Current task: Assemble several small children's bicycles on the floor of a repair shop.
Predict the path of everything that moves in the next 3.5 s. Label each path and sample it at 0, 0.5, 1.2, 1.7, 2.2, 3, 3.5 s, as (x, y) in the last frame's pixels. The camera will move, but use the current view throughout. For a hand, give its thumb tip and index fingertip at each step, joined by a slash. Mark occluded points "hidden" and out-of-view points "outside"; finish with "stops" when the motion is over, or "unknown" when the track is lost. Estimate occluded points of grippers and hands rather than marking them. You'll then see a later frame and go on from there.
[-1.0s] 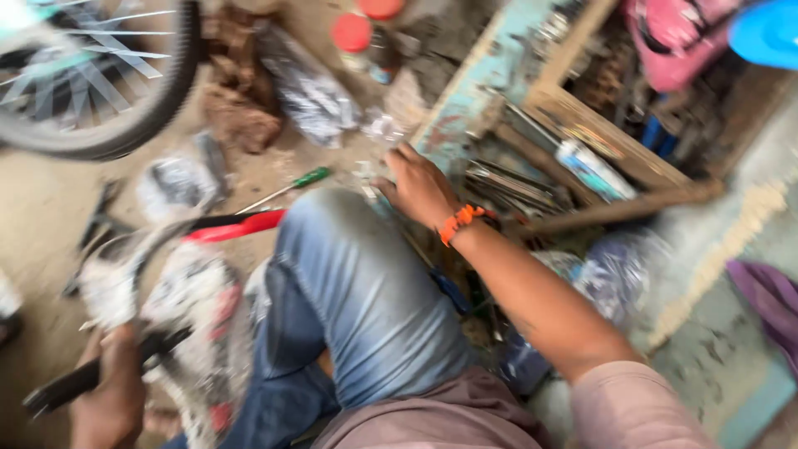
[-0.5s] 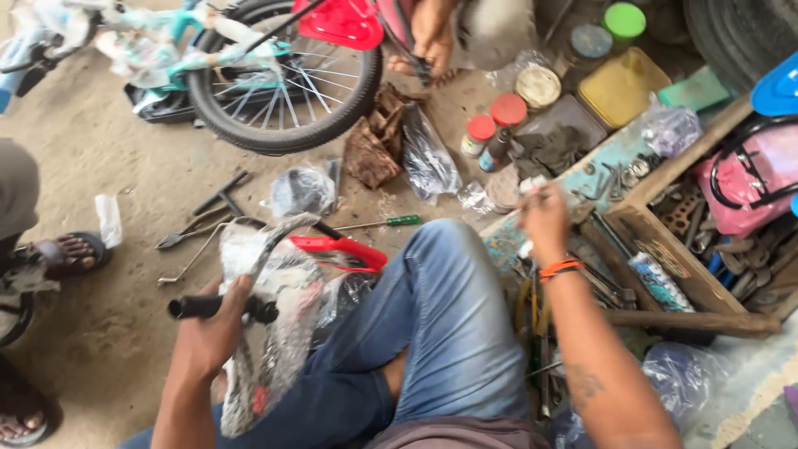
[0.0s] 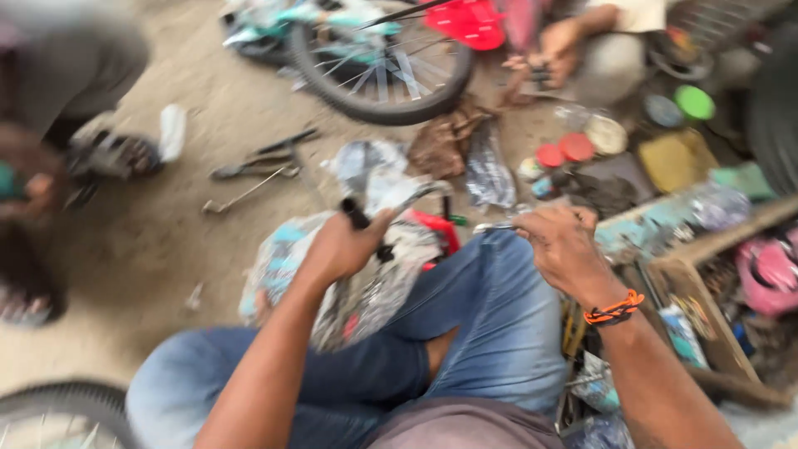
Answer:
bubble-wrapped handlebar with black stem: (377, 256) (374, 267) (382, 261) (387, 269) (386, 264) (391, 262) (402, 259)
small silver spanner: (501, 226) (467, 230) (422, 235) (423, 231) (424, 227) (424, 232) hidden
left hand: (389, 214)/(363, 240) (385, 211)/(371, 228) (385, 205)/(378, 230) (390, 205)/(382, 224) (392, 207)/(381, 233) (394, 208)/(379, 228) (415, 265)/(402, 216)
right hand: (526, 228)/(517, 221) (395, 240)/(388, 228) (437, 232)/(436, 228) (407, 242)/(397, 225) (457, 216)/(439, 211) (441, 218)/(442, 213) (428, 233)/(415, 216)

